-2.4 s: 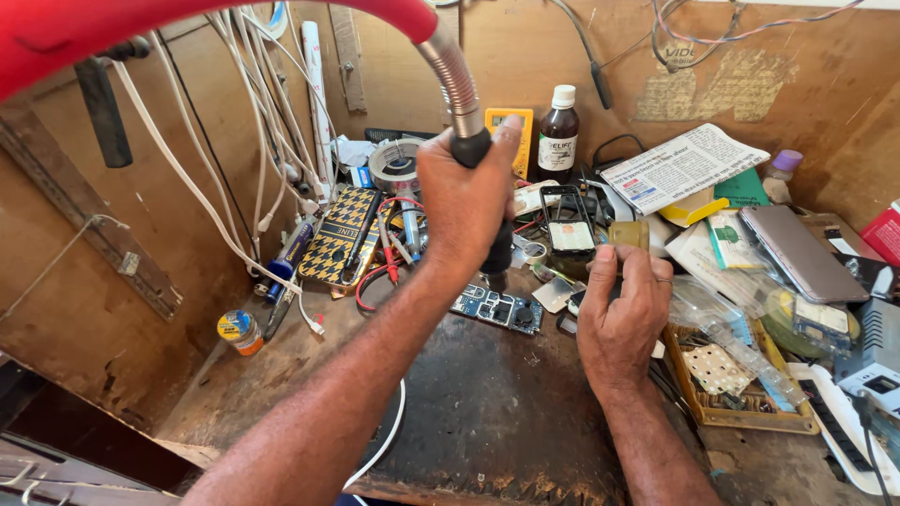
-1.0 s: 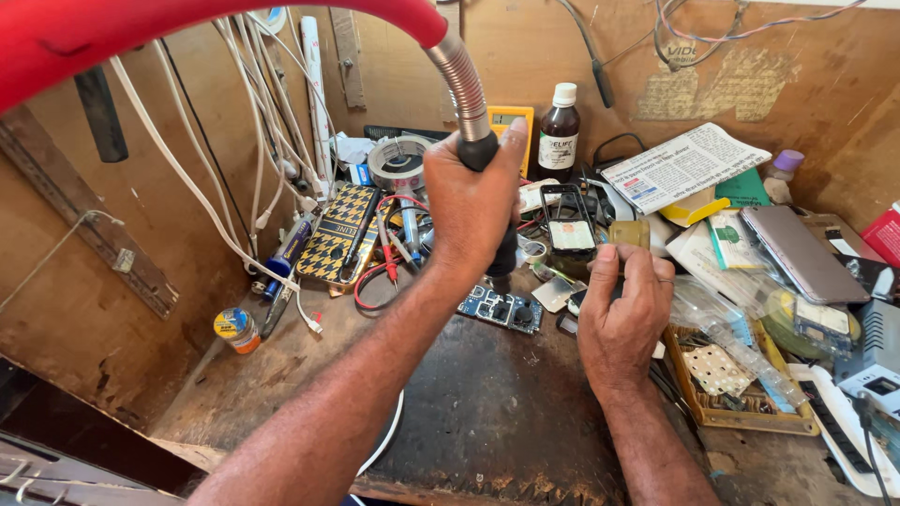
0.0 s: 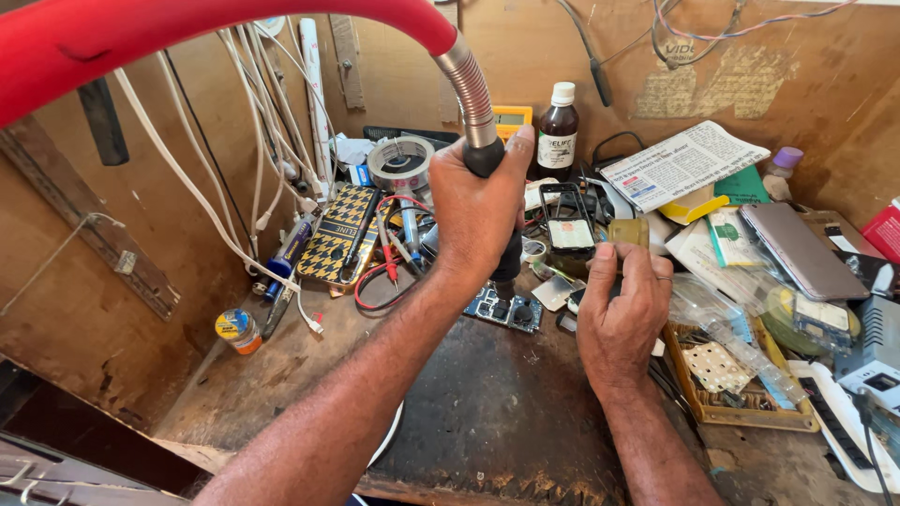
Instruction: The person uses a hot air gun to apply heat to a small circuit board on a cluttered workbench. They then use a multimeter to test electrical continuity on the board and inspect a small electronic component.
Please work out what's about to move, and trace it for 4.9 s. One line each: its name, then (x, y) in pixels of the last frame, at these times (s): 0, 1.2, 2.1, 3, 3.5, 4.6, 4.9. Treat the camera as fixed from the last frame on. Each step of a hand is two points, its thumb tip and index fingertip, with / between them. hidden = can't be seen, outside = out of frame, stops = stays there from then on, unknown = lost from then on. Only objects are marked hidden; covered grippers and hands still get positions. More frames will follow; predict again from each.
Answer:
hot air gun with black handle and red hose: (491, 188) (485, 185) (478, 186) (470, 199) (476, 192) stops
left hand: (528, 129)/(520, 177) (519, 126)/(511, 175) (515, 128)/(505, 175) (509, 144)/(497, 192) (513, 136)/(506, 183) (522, 138)/(514, 187) (512, 134)/(504, 184)

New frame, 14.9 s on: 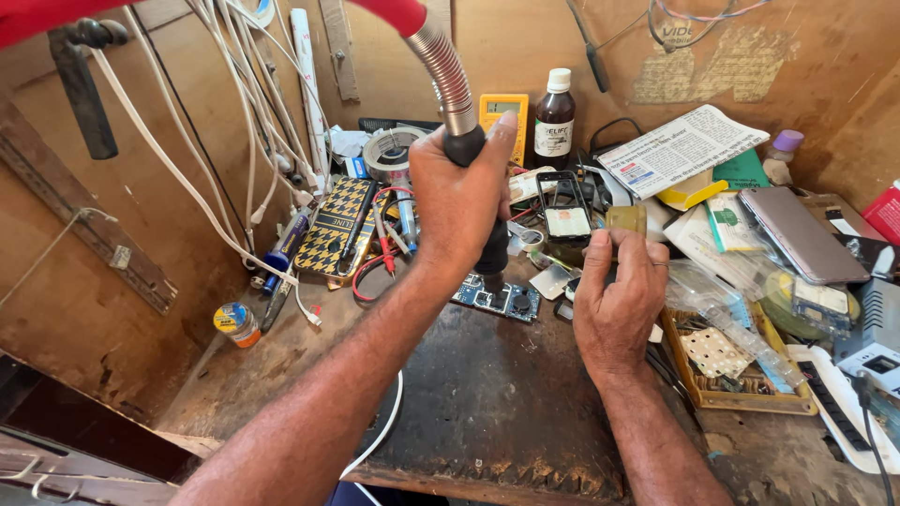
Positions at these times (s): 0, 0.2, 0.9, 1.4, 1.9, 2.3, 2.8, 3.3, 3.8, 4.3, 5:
hot air gun with black handle and red hose: (471, 179) (472, 184) (474, 184) (473, 183) (465, 183) (473, 181) (449, 177) (454, 179) (452, 182) (454, 183) (455, 175)
left hand: (512, 117)/(504, 171) (512, 126)/(504, 177) (514, 123)/(505, 174) (511, 124)/(503, 174) (506, 125)/(496, 177) (514, 122)/(506, 177) (485, 118)/(474, 169) (490, 120)/(479, 166) (489, 123)/(476, 171) (491, 123)/(477, 170) (492, 116)/(478, 166)

